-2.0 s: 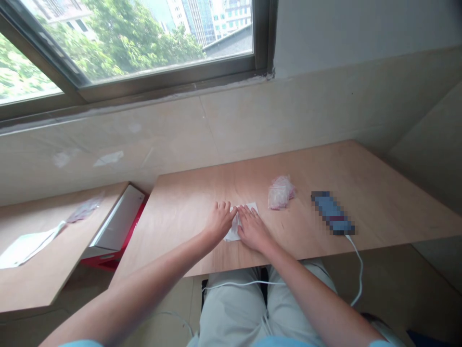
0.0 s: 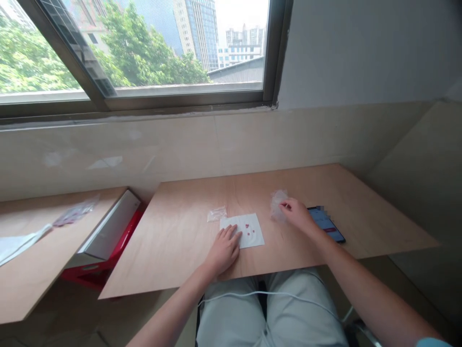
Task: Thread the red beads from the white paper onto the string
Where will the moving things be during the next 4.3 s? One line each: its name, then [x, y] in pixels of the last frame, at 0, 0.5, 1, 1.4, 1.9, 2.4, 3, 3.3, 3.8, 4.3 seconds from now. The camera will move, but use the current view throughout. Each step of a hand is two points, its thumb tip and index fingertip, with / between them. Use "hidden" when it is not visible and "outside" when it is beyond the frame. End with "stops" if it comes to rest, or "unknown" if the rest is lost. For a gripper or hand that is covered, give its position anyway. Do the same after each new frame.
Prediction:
small clear plastic bag: [279, 205] [267, 261] [258, 271] stops
left hand: [237, 246]/[243, 233] [265, 265]/[264, 271] [260, 263]/[258, 270] [262, 267]/[258, 274] [261, 265]/[262, 273] [261, 266]/[262, 274] [258, 264]/[261, 275] [258, 267]/[262, 276] [261, 266]/[264, 275] [261, 267]/[262, 273]
right hand: [281, 206]/[279, 208] [269, 262]/[267, 261] [260, 268]/[259, 271] [261, 270]/[259, 276] [261, 271]/[263, 270] stops

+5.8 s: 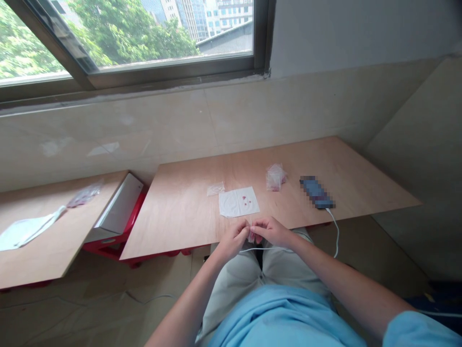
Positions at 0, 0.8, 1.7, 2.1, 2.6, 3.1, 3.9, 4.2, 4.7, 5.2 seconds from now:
small clear plastic bag: [251, 233] [252, 224] [245, 214] [230, 208] [241, 215] [249, 217] [250, 215] [250, 215] [247, 217] [247, 221]
left hand: [251, 227]/[250, 237] [247, 223]/[246, 225] [243, 216]/[243, 207] [226, 210]/[227, 200] [245, 224]/[237, 209] [247, 226]/[248, 215] [246, 225]/[247, 217] [248, 226]/[247, 213] [247, 224]/[247, 210] [250, 227]/[246, 211]
right hand: [250, 229]/[252, 237] [255, 222]/[260, 228] [256, 214]/[259, 221] [251, 219]/[253, 224] [252, 218]/[249, 222] [255, 213]/[255, 215] [259, 210]/[260, 211] [257, 212]/[257, 213] [254, 216]/[252, 214] [247, 234]/[243, 221]

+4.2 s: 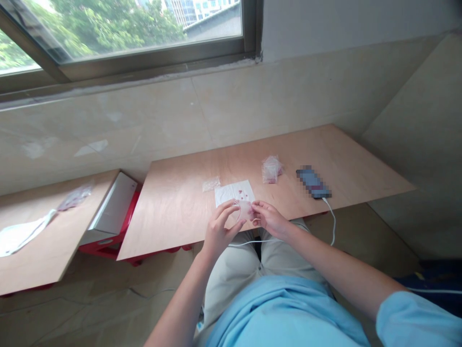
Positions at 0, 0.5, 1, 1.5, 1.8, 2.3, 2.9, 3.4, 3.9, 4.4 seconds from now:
small clear plastic bag: [245, 210] [243, 213] [242, 217] [236, 215] [223, 203] [230, 193] [220, 180] [215, 176] [216, 178] [208, 180]
left hand: [243, 222]/[242, 208] [242, 220]/[241, 205] [245, 223]/[240, 206] [232, 210]/[233, 206] [226, 200]/[227, 196] [231, 199]/[231, 193] [224, 184]/[224, 184] [212, 174]/[214, 175] [218, 183]/[217, 175] [218, 184]/[215, 176]
right hand: [253, 207]/[253, 208] [249, 211]/[248, 209] [243, 230]/[239, 217] [250, 214]/[248, 202] [250, 200]/[253, 185] [229, 206]/[230, 184] [230, 200]/[233, 181] [235, 193]/[234, 183] [235, 193]/[232, 186] [252, 174]/[250, 169]

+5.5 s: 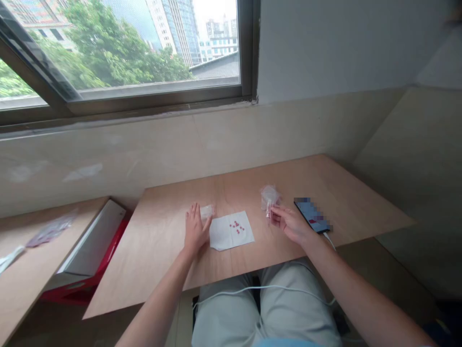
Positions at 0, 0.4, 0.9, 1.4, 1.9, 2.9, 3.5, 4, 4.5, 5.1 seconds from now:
small clear plastic bag: [270, 210] [257, 237] [250, 282] [250, 282] [251, 288] [251, 278] [262, 275] [257, 276] [245, 274] [216, 259]
left hand: [212, 217]/[202, 204] [238, 261]/[240, 264] [251, 272]/[251, 286] [251, 277]/[252, 289] [251, 285]/[254, 298] [249, 274]/[245, 286] [264, 294]/[256, 261] [259, 289]/[254, 262] [250, 273]/[250, 262] [214, 248]/[220, 242]
right hand: [272, 209]/[270, 208] [257, 238]/[255, 233] [249, 282]/[247, 277] [250, 280]/[252, 272] [251, 289]/[255, 291] [256, 276]/[260, 281] [263, 272]/[267, 280] [260, 269]/[266, 277] [257, 273]/[253, 274] [259, 240]/[256, 230]

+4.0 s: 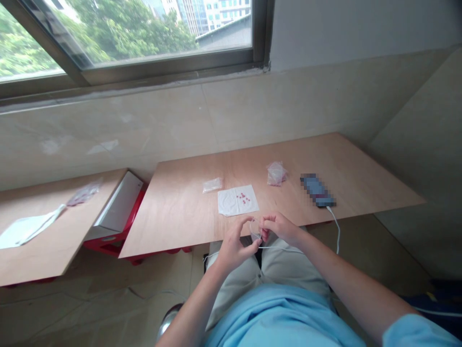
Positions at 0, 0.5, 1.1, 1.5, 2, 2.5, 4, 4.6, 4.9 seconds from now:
small clear plastic bag: [256, 231] [246, 229] [221, 217] [221, 200] [232, 198] [223, 197] hidden hidden hidden
small clear plastic bag: hidden hidden hidden hidden hidden hidden [271, 169] [264, 193] [256, 206]
left hand: [258, 241]/[255, 220] [251, 227]/[251, 221] [219, 207]/[225, 204] [229, 200]/[227, 197] [234, 203]/[236, 197] [222, 186]/[229, 189] [217, 188]/[218, 177] [209, 183]/[208, 180] [238, 210]/[238, 208]
right hand: [259, 226]/[265, 233] [257, 229]/[253, 229] [261, 207]/[258, 198] [239, 205]/[238, 189] [235, 205]/[236, 191] [242, 198]/[241, 184] [275, 172]/[273, 166] [269, 191]/[266, 192] [257, 207]/[256, 211]

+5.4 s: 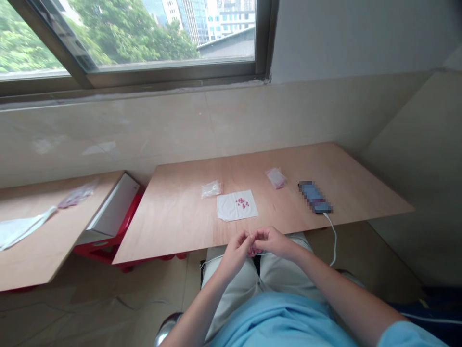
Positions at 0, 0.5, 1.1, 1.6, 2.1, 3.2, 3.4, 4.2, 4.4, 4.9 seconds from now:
small clear plastic bag: [252, 244] [252, 242] [254, 239] [253, 241] [255, 241] [251, 238] [256, 237] [259, 235] [259, 235] [260, 240]
left hand: [255, 235]/[252, 245] [251, 236]/[253, 245] [255, 236]/[257, 244] [252, 235]/[255, 246] [255, 233]/[257, 246] [247, 238]/[245, 246] [255, 241]/[252, 230] [265, 246]/[257, 220] [263, 244]/[257, 222] [261, 247]/[264, 238]
right hand: [251, 245]/[253, 248] [251, 240]/[253, 246] [254, 237]/[256, 242] [253, 237]/[255, 245] [253, 238]/[256, 244] [257, 236]/[261, 241] [259, 235]/[262, 239] stops

